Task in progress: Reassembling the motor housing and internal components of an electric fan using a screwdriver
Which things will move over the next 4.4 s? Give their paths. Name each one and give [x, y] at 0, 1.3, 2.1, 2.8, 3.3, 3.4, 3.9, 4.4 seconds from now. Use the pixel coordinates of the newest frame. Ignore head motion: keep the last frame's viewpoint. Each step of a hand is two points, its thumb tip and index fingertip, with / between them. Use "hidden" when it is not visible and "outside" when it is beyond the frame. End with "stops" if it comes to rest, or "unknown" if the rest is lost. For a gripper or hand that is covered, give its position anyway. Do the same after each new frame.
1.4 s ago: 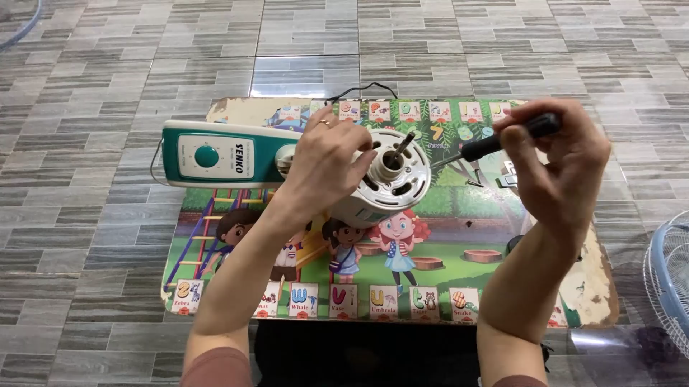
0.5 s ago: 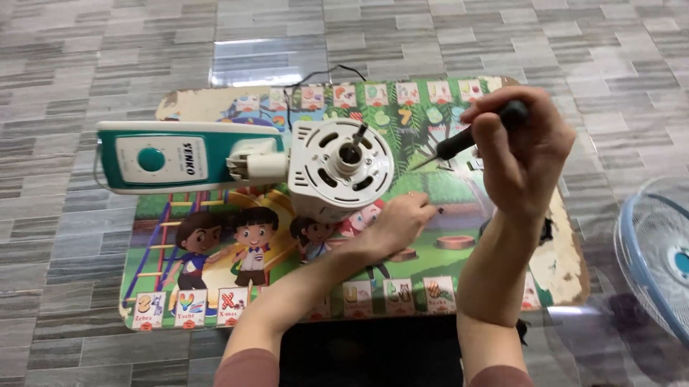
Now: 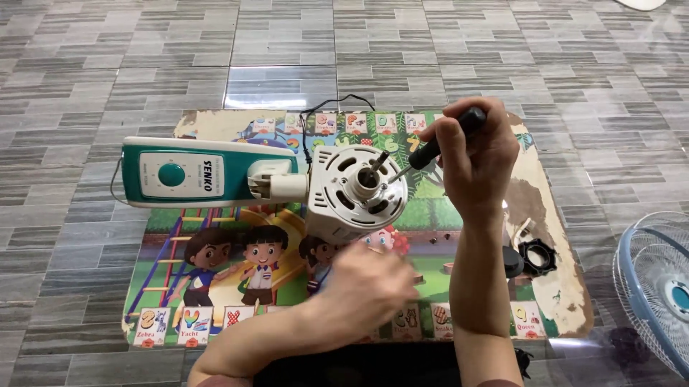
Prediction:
black-handled screwdriver: [431, 151] [411, 153] [404, 155] [400, 160] [414, 149] stops
left hand: [423, 294]/[399, 281] [333, 226]/[331, 163] [346, 236]/[331, 160] [353, 231]/[330, 156] [358, 221]/[336, 153] [360, 218]/[336, 152] [339, 177]/[335, 174] [341, 176]/[337, 180]
right hand: [447, 116]/[450, 117] [404, 131]/[418, 126] [424, 145]/[431, 126] [403, 154]/[425, 135] [416, 138]/[439, 113] [423, 143]/[438, 112] [408, 133]/[441, 100] [404, 137]/[435, 107]

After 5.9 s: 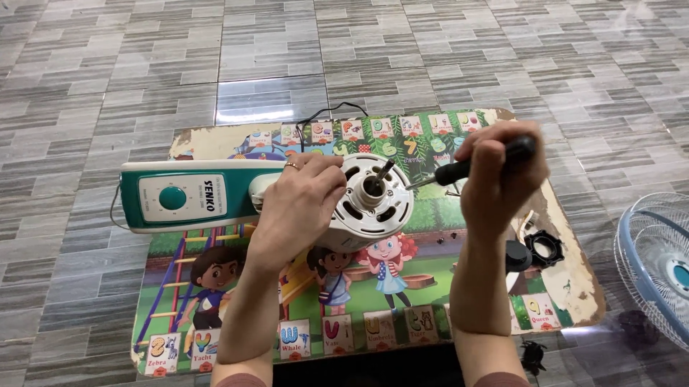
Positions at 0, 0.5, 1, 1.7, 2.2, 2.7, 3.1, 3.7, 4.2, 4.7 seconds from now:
black-handled screwdriver: [465, 169] [430, 165] [420, 155] [423, 159] [418, 148] [416, 149] [411, 145] [414, 151] stops
left hand: [346, 186]/[342, 188] [346, 184]/[343, 187] [348, 182]/[344, 182] [348, 182]/[343, 185] [378, 139]/[395, 125] [408, 147]/[429, 142] [413, 158]/[419, 156] [422, 161]/[443, 144] [422, 166]/[420, 165] [415, 164]/[431, 143]
right hand: [492, 129]/[482, 146] [443, 127]/[439, 141] [432, 115]/[438, 100] [419, 127]/[445, 99] [400, 128]/[440, 84] [406, 123]/[422, 91] [405, 138]/[451, 106] [419, 144]/[437, 106] [415, 139]/[438, 113] [428, 139]/[438, 116]

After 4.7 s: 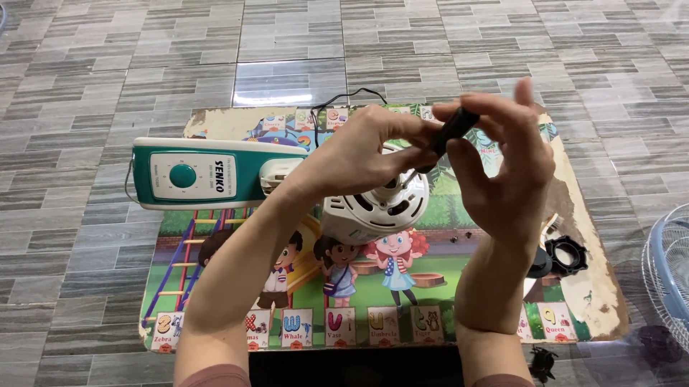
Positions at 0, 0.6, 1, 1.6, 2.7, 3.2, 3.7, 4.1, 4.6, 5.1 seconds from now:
black-handled screwdriver: [437, 147] [442, 146] [438, 145] [464, 171] [414, 168] [422, 166] [508, 153] [503, 201] [483, 221] [458, 204]
white slotted motor cover: [383, 190] [383, 190] [383, 190] [383, 190] [369, 185] [373, 182] [423, 159] [466, 199] [442, 218] [408, 226]
teal and white fan body with motor: [276, 178] [276, 178] [276, 178] [276, 178] [262, 180] [259, 182] [262, 179] stops
left hand: [436, 160]/[456, 138] [444, 165]/[452, 150] [451, 160]/[425, 149] [353, 168]/[351, 123] [337, 240]/[335, 133] [352, 229]/[345, 126] [353, 240]/[348, 121] [344, 240]/[353, 147] [345, 238]/[355, 156] [345, 236]/[352, 159]
right hand: [453, 134]/[467, 109] [445, 140]/[467, 103] [448, 138]/[474, 99] [425, 166]/[430, 157] [375, 191]/[376, 166] [380, 195]/[384, 165] [437, 188]/[456, 139] [465, 210]/[481, 195] [433, 227]/[457, 207] [397, 206]/[399, 203]

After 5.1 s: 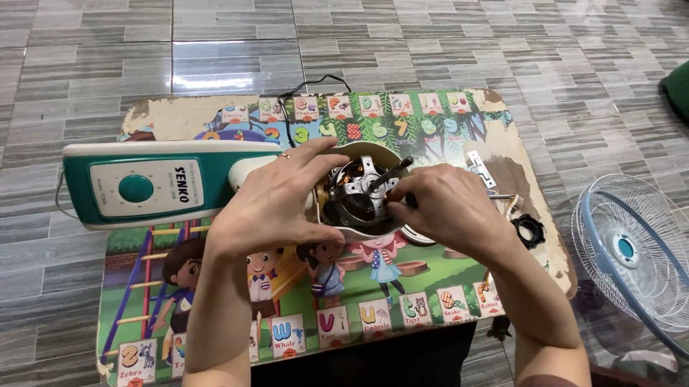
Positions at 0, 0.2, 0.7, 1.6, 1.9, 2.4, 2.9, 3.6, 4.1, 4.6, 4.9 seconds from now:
black-handled screwdriver: [452, 199] [456, 203] [452, 207] [453, 207] [451, 211] [448, 211] [470, 213] [448, 219] [506, 246] [468, 225] [478, 206]
white slotted motor cover: [420, 226] [420, 226] [420, 226] [420, 226] [420, 226] [420, 226] [420, 226] [420, 226] [420, 226] [445, 212] [466, 203]
teal and white fan body with motor: [245, 183] [243, 183] [243, 186] [242, 187] [240, 191] [241, 192] [243, 187] [242, 191] [241, 190] [245, 194] [237, 201]
left hand: [346, 242]/[346, 159] [345, 240]/[345, 159] [343, 243]/[346, 164] [342, 245]/[343, 171] [336, 254]/[340, 178] [336, 257]/[341, 180] [333, 261]/[337, 182] [334, 259]/[339, 181] [336, 267]/[343, 176] [355, 253]/[348, 161] [364, 254]/[347, 161]
right hand: [391, 204]/[391, 200] [388, 204]/[390, 195] [393, 207]/[396, 203] [393, 210]/[394, 208] [394, 220]/[396, 220] [388, 219]/[394, 217] [410, 216]/[417, 206] [383, 213]/[395, 215] [471, 236]/[470, 249] [422, 218]/[427, 218] [444, 205]/[442, 210]

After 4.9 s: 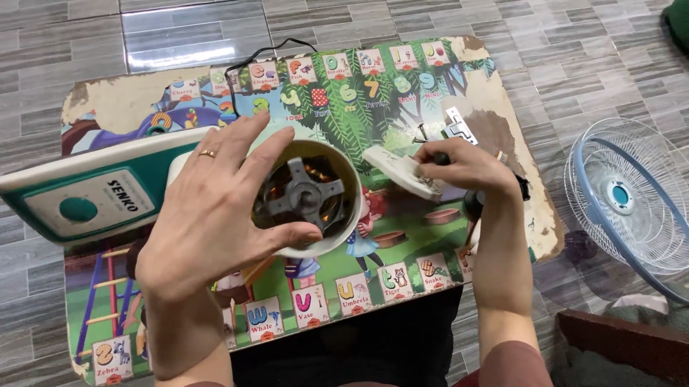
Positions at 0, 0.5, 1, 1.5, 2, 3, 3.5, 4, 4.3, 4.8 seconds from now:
black-handled screwdriver: [456, 168] [459, 173] [440, 184] [434, 184] [453, 151] [421, 197] [406, 217] stops
white slotted motor cover: [404, 173] [415, 155] [410, 167] [411, 148] [507, 247] hidden [179, 278] hidden hidden hidden
left hand: [318, 236]/[288, 133] [318, 213]/[268, 123] [428, 225]/[405, 172] [383, 184]/[378, 161] [455, 286]/[475, 277] [395, 284]/[397, 262] [224, 202]/[212, 143] [274, 219]/[262, 122] [238, 202]/[246, 117] [247, 193]/[250, 203]
right hand: [418, 170]/[417, 176] [432, 158]/[411, 150] [413, 162]/[415, 169] [397, 156]/[400, 169] [425, 148]/[421, 146] [379, 172]/[380, 158] [428, 147]/[425, 126] [346, 204]/[341, 153] [335, 213]/[326, 156] [324, 215]/[295, 183]

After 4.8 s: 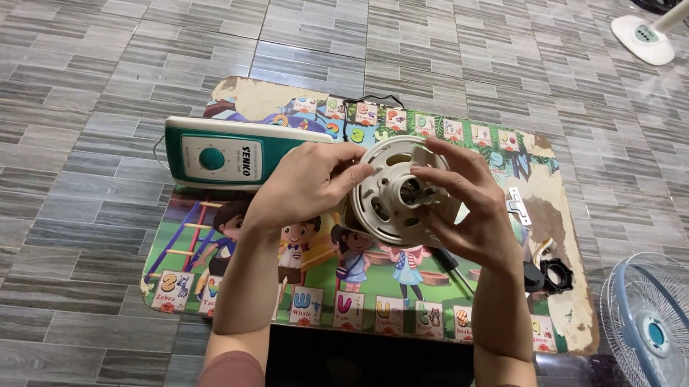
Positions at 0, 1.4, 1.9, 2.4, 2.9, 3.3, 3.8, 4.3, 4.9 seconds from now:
white slotted motor cover: [406, 191] [453, 196] [419, 192] [408, 190] [401, 197] [404, 194] [404, 193] [402, 199] [402, 208]
left hand: [374, 168]/[364, 180] [398, 171]/[397, 114] [391, 178]/[389, 138] [381, 172]/[377, 137] [380, 184]/[374, 148] [359, 257]/[387, 142] [367, 256]/[389, 141] [364, 246]/[390, 148] [361, 259]/[389, 158]
right hand: [418, 206]/[414, 171] [440, 277]/[546, 151] [414, 262]/[472, 156] [410, 248]/[450, 157] [406, 264]/[432, 160] [410, 258]/[436, 154] [411, 256]/[436, 153] [415, 251]/[423, 159] [408, 262]/[425, 165]

